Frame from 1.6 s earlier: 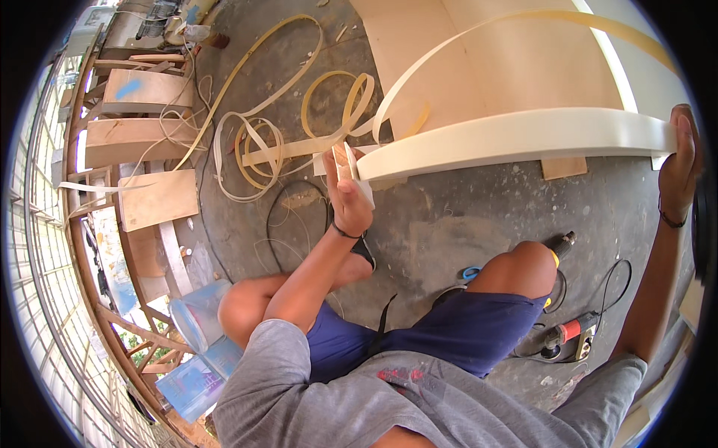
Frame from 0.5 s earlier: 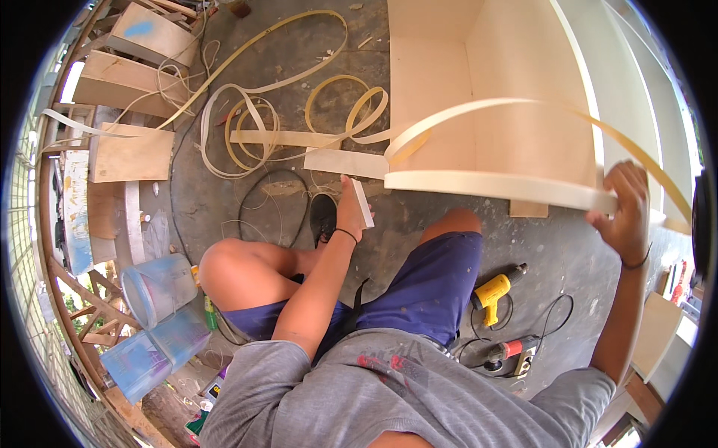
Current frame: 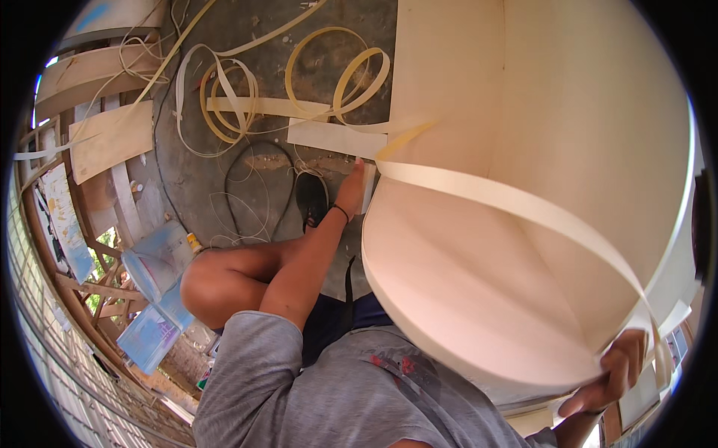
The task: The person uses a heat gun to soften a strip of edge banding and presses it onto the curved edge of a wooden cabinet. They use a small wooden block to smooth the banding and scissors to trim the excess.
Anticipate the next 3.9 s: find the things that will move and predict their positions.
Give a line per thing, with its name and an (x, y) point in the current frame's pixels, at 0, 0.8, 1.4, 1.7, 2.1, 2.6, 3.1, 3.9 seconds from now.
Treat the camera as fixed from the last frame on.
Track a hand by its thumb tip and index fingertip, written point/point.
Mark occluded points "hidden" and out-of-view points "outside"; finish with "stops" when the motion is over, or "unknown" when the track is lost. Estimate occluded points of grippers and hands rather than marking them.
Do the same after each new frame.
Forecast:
small wooden block: (367, 188) (363, 195) (371, 202) (370, 241) (366, 238) (415, 304) (354, 248) (404, 345)
left hand: (360, 159)/(367, 166) (344, 184)/(372, 186) (355, 209)/(371, 187) (358, 277)/(367, 208) (365, 284)/(366, 207) (403, 377)/(415, 249) (344, 305)/(356, 219) (384, 398)/(399, 288)
right hand: (551, 413)/(610, 365) (554, 399)/(607, 355) (554, 395)/(604, 362) (554, 401)/(605, 360) (553, 400)/(603, 363) (552, 393)/(602, 365) stops

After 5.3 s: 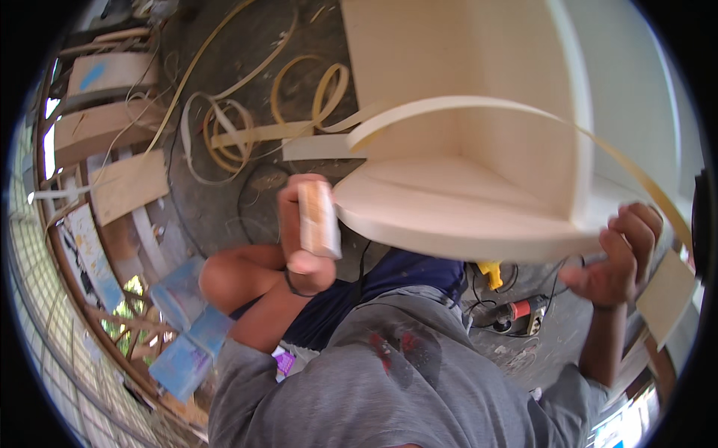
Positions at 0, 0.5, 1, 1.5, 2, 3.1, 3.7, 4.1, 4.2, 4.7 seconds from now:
small wooden block: (319, 220) (349, 227) (335, 224) (320, 214) (318, 188) (292, 143) (290, 140) (295, 134) stops
yellow heat gun: (489, 272) (489, 272) (499, 273) (485, 328) (233, 444) (208, 222) (182, 220) (181, 244) (182, 244) (229, 294)
left hand: (302, 277)/(319, 182) (361, 240)/(355, 196) (332, 210)/(345, 188) (317, 214)/(359, 185) (318, 175)/(358, 177) (282, 112)/(305, 124) (278, 109)/(301, 120) (281, 106)/(308, 117) (282, 106)/(307, 118) (287, 105)/(313, 113)
right hand: (556, 281)/(607, 241) (499, 273)/(517, 265) (481, 258)/(496, 257) (483, 279)/(492, 285) (364, 340)/(385, 343) (303, 275)/(318, 269) (301, 270)/(316, 262) (293, 292)/(308, 289) (292, 293)/(308, 290) (310, 332)/(331, 327)

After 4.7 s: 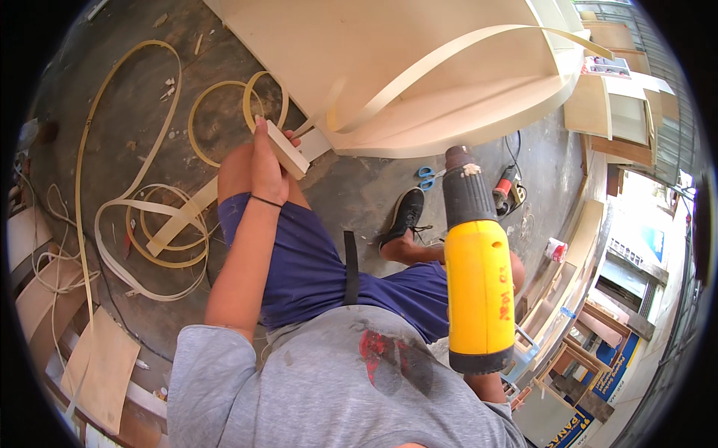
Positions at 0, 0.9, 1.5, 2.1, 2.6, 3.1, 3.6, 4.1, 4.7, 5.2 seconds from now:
yellow heat gun: (478, 274) (464, 271) (400, 247) (366, 219) (368, 222) (420, 259) (457, 276) (450, 275) (446, 269) (402, 251)
right hand: (467, 290)/(468, 274) (451, 295)/(464, 276) (402, 275)/(414, 256) (380, 243)/(387, 225) (391, 247)/(398, 235) (433, 287)/(450, 271) (463, 300)/(485, 283) (464, 300)/(482, 284) (454, 293)/(477, 274) (419, 277)/(434, 265)

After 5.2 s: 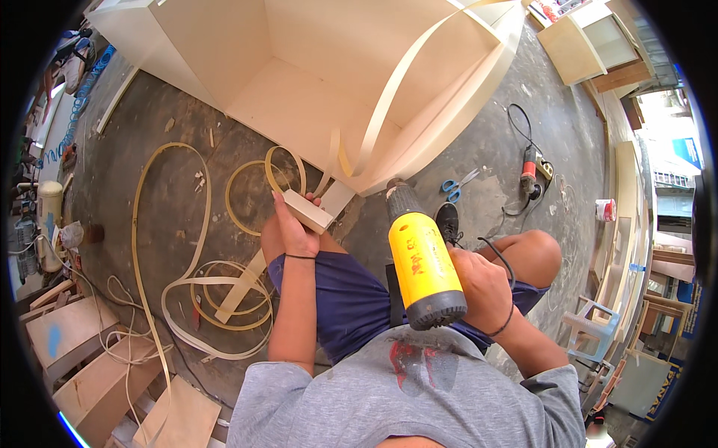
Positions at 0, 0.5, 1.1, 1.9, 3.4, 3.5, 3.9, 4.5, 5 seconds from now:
small wooden block: (307, 212) (306, 213) (304, 216) (306, 212) (331, 203) (331, 202) (330, 203) (360, 202) (358, 209)
yellow heat gun: (423, 260) (398, 241) (373, 229) (397, 231) (602, 171) (605, 171) (628, 151) (631, 151) (535, 152)
left hand: (273, 194)/(299, 193) (271, 197)/(296, 195) (269, 199)/(295, 198) (272, 195)/(298, 195) (309, 179)/(324, 183) (310, 179)/(323, 183) (312, 178)/(322, 183) (347, 175)/(352, 179) (336, 184)/(345, 180)
right hand: (445, 278)/(454, 263) (418, 260)/(422, 249) (385, 245)/(388, 233) (404, 258)/(408, 245) (545, 238)/(550, 212) (545, 238)/(551, 212) (538, 241)/(542, 217) (573, 214)/(579, 202) (502, 189)/(510, 183)

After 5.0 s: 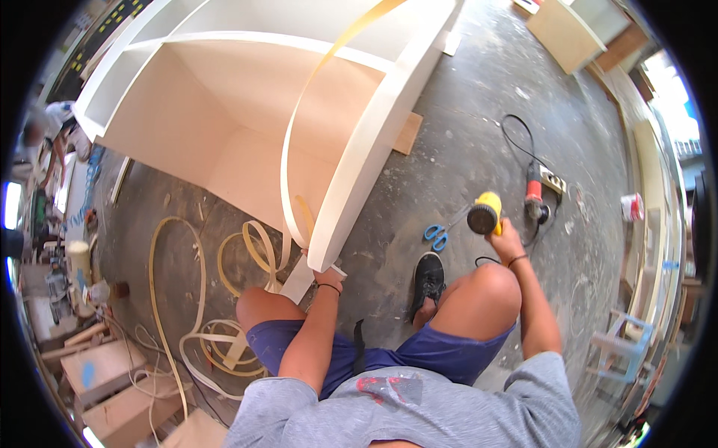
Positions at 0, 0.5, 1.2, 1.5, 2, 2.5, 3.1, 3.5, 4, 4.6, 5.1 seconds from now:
small wooden block: (334, 271) (321, 267) (328, 274) (308, 275) (296, 279) (297, 278) (299, 264) (309, 222) (300, 263) (351, 176) (293, 277)
yellow heat gun: (486, 213) (457, 225) stops
left hand: (307, 250)/(321, 242) (309, 249)/(318, 245) (300, 267)/(310, 253) (292, 279)/(304, 263) (295, 290)/(285, 269) (309, 291)/(282, 268) (329, 267)/(272, 255) (354, 219)/(274, 212) (323, 266)/(269, 248) (393, 193)/(308, 158) (282, 276)/(286, 261)
right hand: (486, 233)/(497, 223) (478, 245)/(482, 231) (482, 229)/(487, 209) (455, 131)/(462, 103) (379, 138)/(376, 80) (369, 138)/(377, 84) (358, 137)/(371, 99) (363, 119)/(379, 96) (376, 108)/(389, 97) (371, 105)/(385, 96) (452, 143)/(452, 114)

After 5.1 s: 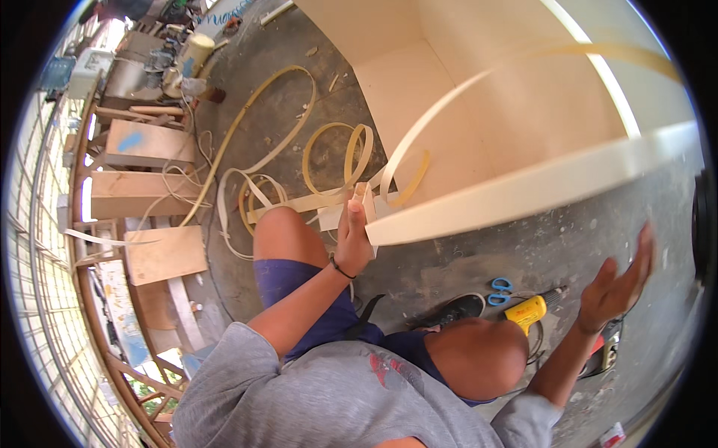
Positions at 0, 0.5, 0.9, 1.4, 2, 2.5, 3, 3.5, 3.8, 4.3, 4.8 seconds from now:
small wooden block: (365, 207) (382, 191) (380, 201) (411, 204) (568, 192) (372, 196) (380, 195) (360, 245) (389, 221) (339, 234) (359, 247)
yellow heat gun: (526, 311) (526, 311) (526, 311) (526, 311) (526, 311) (540, 315) (540, 314) (541, 316) (539, 318) (540, 313) (539, 310)
left hand: (354, 199)/(375, 186) (374, 198)/(395, 184) (374, 222)/(392, 189) (437, 262)/(410, 171) (575, 274)/(549, 140) (356, 225)/(377, 166) (391, 269)/(377, 142) (382, 281)/(339, 195) (430, 312)/(347, 143) (338, 261)/(326, 194) (384, 290)/(333, 194)
right hand: (612, 263)/(639, 240) (505, 356)/(525, 349) (516, 351)/(536, 345) (520, 339)/(541, 332) (523, 316)/(544, 315) (511, 320)/(529, 322) (508, 323)/(524, 325) (509, 327)/(525, 325) (509, 323)/(526, 322) (432, 367)/(437, 345) (427, 368)/(434, 346)

